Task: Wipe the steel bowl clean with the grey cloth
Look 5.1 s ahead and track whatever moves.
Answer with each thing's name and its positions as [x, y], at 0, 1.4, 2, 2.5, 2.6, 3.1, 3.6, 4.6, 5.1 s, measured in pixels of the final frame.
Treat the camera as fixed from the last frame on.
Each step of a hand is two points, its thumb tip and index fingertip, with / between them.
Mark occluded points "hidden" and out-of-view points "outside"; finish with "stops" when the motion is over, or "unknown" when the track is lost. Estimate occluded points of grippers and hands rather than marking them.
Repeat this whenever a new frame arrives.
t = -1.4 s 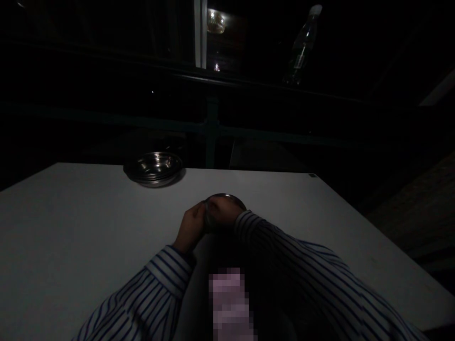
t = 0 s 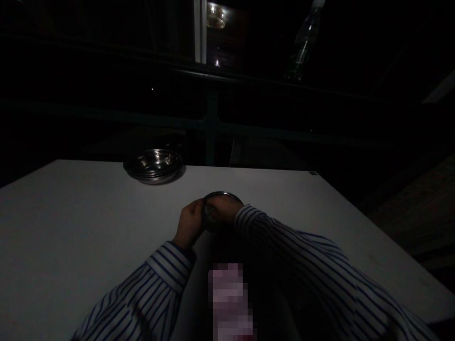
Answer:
grey cloth: [210, 215] [212, 214] [239, 197] [241, 203] [233, 196] [232, 196] [214, 191] [208, 195] [201, 208]
left hand: [205, 201]/[211, 203] [202, 200]/[208, 202] [206, 200]/[213, 203] [206, 199]/[211, 202] [206, 199]/[212, 203] [206, 199]/[212, 200] [205, 198]/[209, 200] [204, 197]/[211, 201] [191, 192]/[205, 208]
right hand: [212, 213]/[208, 211] [217, 224]/[213, 221] [235, 202]/[229, 200] [240, 203]/[235, 208] [232, 200]/[227, 202] [232, 198]/[227, 198] [220, 196]/[217, 199] [209, 199]/[205, 200] [202, 209]/[199, 209]

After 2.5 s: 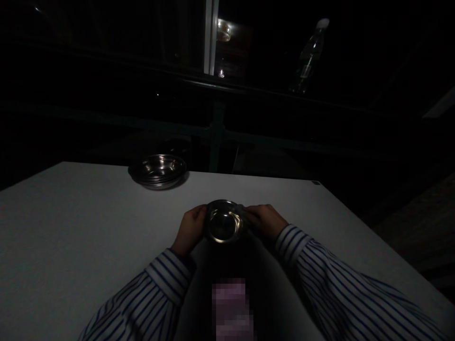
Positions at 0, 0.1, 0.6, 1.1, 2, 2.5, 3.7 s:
grey cloth: [245, 212] [237, 204] [237, 204] [218, 198] [212, 202] [205, 216] hidden
left hand: [210, 207]/[215, 210] [211, 207]/[216, 211] [211, 207]/[216, 208] [209, 206]/[213, 208] [209, 205]/[215, 209] [196, 199]/[209, 216] [203, 207]/[208, 205]
right hand: [245, 212]/[240, 216] [236, 208]/[231, 210] [236, 206]/[231, 206] [224, 204]/[221, 207] [213, 207]/[209, 207] [207, 217]/[203, 217] unknown

